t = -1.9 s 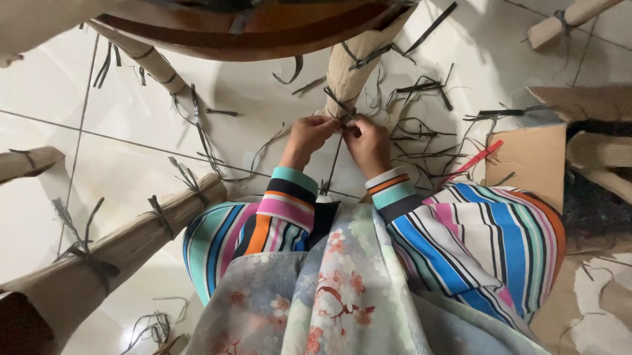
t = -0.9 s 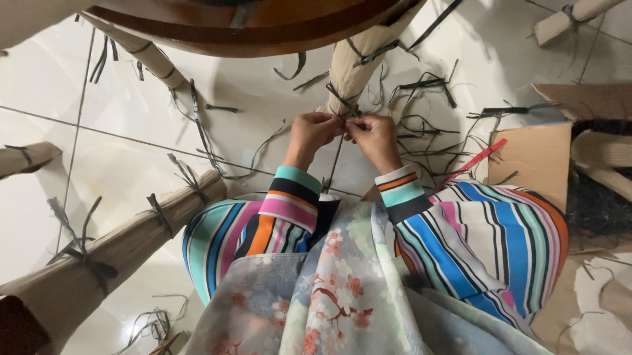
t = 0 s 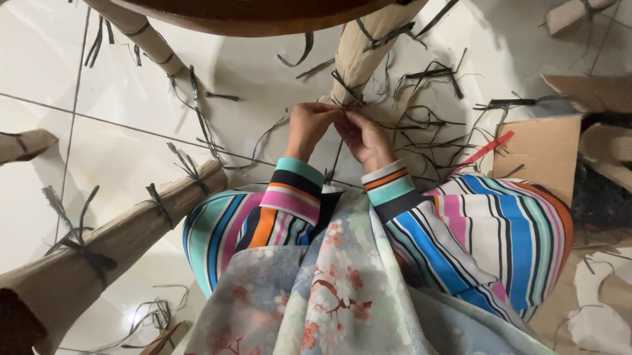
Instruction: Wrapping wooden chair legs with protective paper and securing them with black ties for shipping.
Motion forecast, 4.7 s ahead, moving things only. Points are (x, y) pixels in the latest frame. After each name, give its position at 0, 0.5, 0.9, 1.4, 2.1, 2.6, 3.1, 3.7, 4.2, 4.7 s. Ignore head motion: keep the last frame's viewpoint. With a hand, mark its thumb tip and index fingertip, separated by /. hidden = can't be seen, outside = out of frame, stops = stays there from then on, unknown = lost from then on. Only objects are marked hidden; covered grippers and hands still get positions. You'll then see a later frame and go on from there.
wooden chair with cardboard-covered seat: (257, 12) (257, 12) (257, 12) (257, 12) (257, 12) outside outside (191, 59) outside outside
black plastic tie: (344, 108) (345, 108) (345, 108) (351, 108) (350, 102) (367, 117) hidden hidden hidden hidden
left hand: (344, 112)/(340, 110) (343, 113)/(342, 112) (341, 114)/(337, 117) (345, 116)/(339, 112) (333, 105)/(331, 101) (351, 138)/(372, 131) (408, 159)/(264, 116) (194, 161)/outside (392, 227)/(421, 211) (443, 238)/(471, 239)
right hand: (344, 109)/(343, 108) (343, 109)/(348, 109) (345, 111)/(349, 111) (347, 113)/(354, 110) (358, 107)/(366, 104) (362, 81)/(370, 36) (387, 89)/(357, 116) (238, 202)/(233, 138) (354, 100)/(361, 70) (393, 11)/outside

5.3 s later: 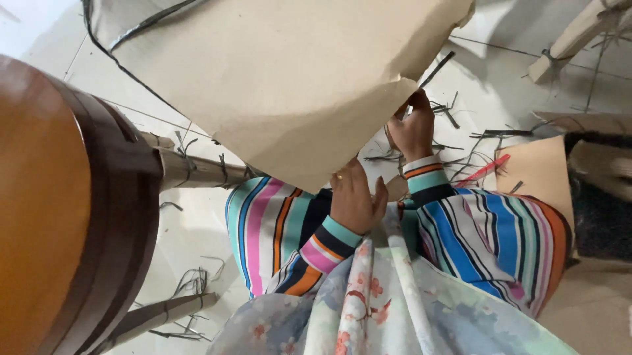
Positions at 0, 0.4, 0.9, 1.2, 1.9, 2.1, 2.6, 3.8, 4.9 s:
wooden chair with cardboard-covered seat: (281, 64) (301, 85) (316, 96) (303, 68) (339, 53) (332, 46) (328, 42) (296, 35) (267, 58)
left hand: (382, 178)/(356, 151) (359, 184)/(348, 161) (355, 186)/(352, 169) (342, 169)/(331, 137) (361, 170)/(352, 127) (341, 173)/(314, 128) (348, 161)/(336, 111) (285, 110)/(234, 78) (406, 204)/(414, 190)
right hand: (397, 108)/(399, 98) (396, 146)/(410, 140) (392, 138)/(408, 127) (384, 131)/(412, 114) (409, 143)/(439, 125) (393, 156)/(425, 137) (398, 126)/(429, 111) (318, 114)/(350, 96) (432, 170)/(431, 163)

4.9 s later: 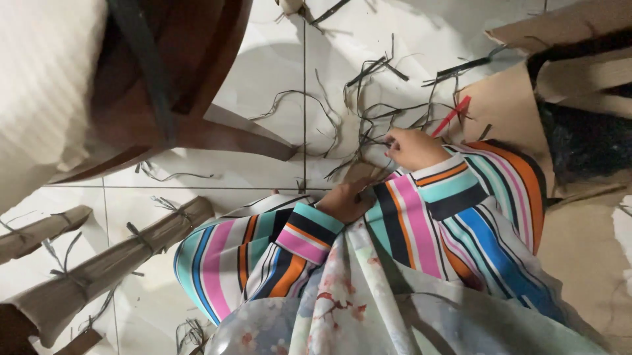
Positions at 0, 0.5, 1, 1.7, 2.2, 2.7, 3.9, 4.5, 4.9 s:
flared brown cardboard strip: (585, 75) (585, 75) (585, 75) (585, 75) (585, 75) (585, 75) (569, 111) (318, 129) (328, 122)
black plastic tie: (373, 141) (369, 123) (354, 124) (432, 156) hidden hidden hidden (336, 176) hidden
left hand: (372, 197)/(376, 176) (376, 198)/(376, 181) (382, 192)/(378, 171) (414, 172)/(413, 154) (565, 185)/(585, 150) (567, 162)/(573, 143) (538, 162)/(537, 136) (299, 193)/(289, 159) (329, 225)/(337, 223)
right hand: (388, 153)/(386, 142) (377, 129)/(383, 127) (379, 110)/(380, 112) (437, 162)/(448, 139) (602, 159)/(601, 150) (553, 149)/(567, 129) (564, 159)/(565, 149) (340, 202)/(330, 160) (359, 124)/(342, 110)

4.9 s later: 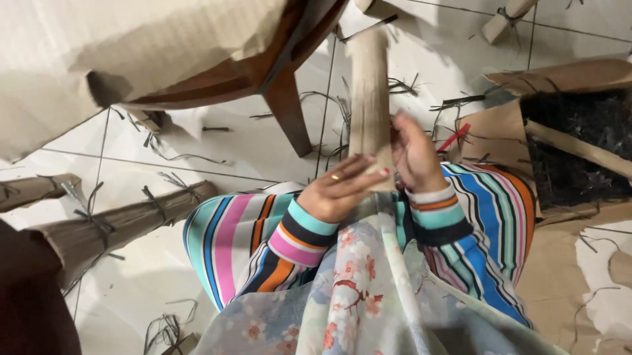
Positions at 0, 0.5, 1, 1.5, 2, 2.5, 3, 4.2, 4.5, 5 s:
flared brown cardboard strip: (369, 108) (373, 127) (328, 136) (292, 117) (300, 122) (300, 122) (300, 122) (300, 122) (300, 122) (290, 124)
black plastic tie: hidden hidden hidden (325, 133) (362, 147) (347, 148) (360, 131) (348, 136) (359, 133) (396, 95)
left hand: (374, 190)/(380, 190) (334, 165)/(354, 151) (318, 144)/(280, 116) (303, 123)/(251, 100) (341, 178)/(328, 167) (346, 170)/(345, 155) (340, 168)/(339, 154) (334, 153)/(339, 147) (319, 147)/(315, 154) (298, 148)/(297, 141)
right hand: (400, 111)/(382, 100) (353, 162)/(362, 140) (320, 154)/(322, 145) (308, 136)/(318, 123) (370, 145)/(373, 136) (351, 152)/(347, 138) (391, 130)/(384, 119) (362, 132)/(370, 121) (394, 121)/(409, 96) (437, 106)/(444, 103)

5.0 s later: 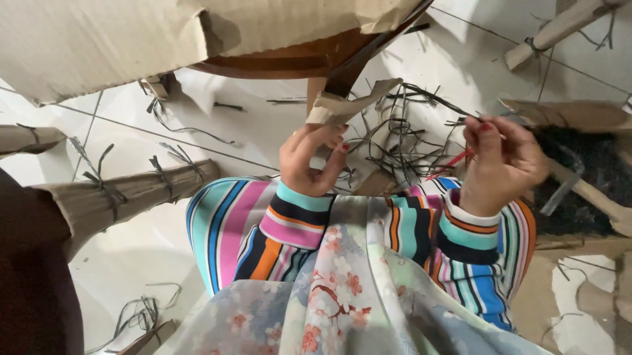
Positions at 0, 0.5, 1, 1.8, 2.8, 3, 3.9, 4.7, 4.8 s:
flared brown cardboard strip: (338, 113) (333, 97) (335, 95) (326, 97) (330, 92) (332, 95) (329, 91) stops
black plastic tie: (444, 103) (429, 68) (409, 40) (426, 91) (390, 83) (364, 87) (345, 119) (343, 116) (334, 114)
left hand: (340, 140)/(342, 132) (331, 108)/(320, 111) (328, 103)/(299, 98) (325, 99)/(259, 71) (280, 111)/(277, 100) (318, 129)/(322, 130) (321, 106)/(328, 103) (317, 121)/(340, 110) (322, 118)/(336, 112)
right hand: (487, 121)/(494, 119) (399, 72)/(394, 52) (381, 50)/(379, 58) (352, 102)/(368, 81) (313, 72)/(354, 90) (323, 76)/(357, 95) (359, 115)/(375, 98) (316, 152)/(303, 152) (331, 138)/(332, 128)

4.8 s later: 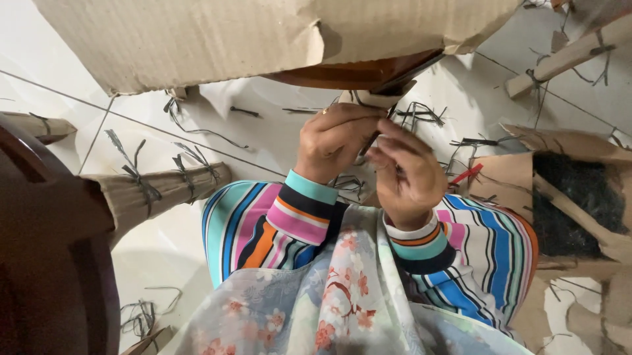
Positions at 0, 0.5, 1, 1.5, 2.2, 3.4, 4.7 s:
black plastic tie: (380, 126) (380, 114) (373, 106) (367, 115) (355, 105) (374, 111) (375, 113)
left hand: (368, 129)/(380, 124) (373, 117)/(372, 108) (370, 110)/(363, 95) (365, 121)/(363, 114) (338, 100)/(346, 103) (362, 116)/(363, 108) (376, 115)/(367, 104)
right hand: (377, 148)/(379, 139) (387, 114)/(384, 113) (384, 115)/(375, 117) (385, 120)/(378, 122) (366, 129)/(376, 146) (396, 117)/(391, 113) (375, 126)/(386, 132)

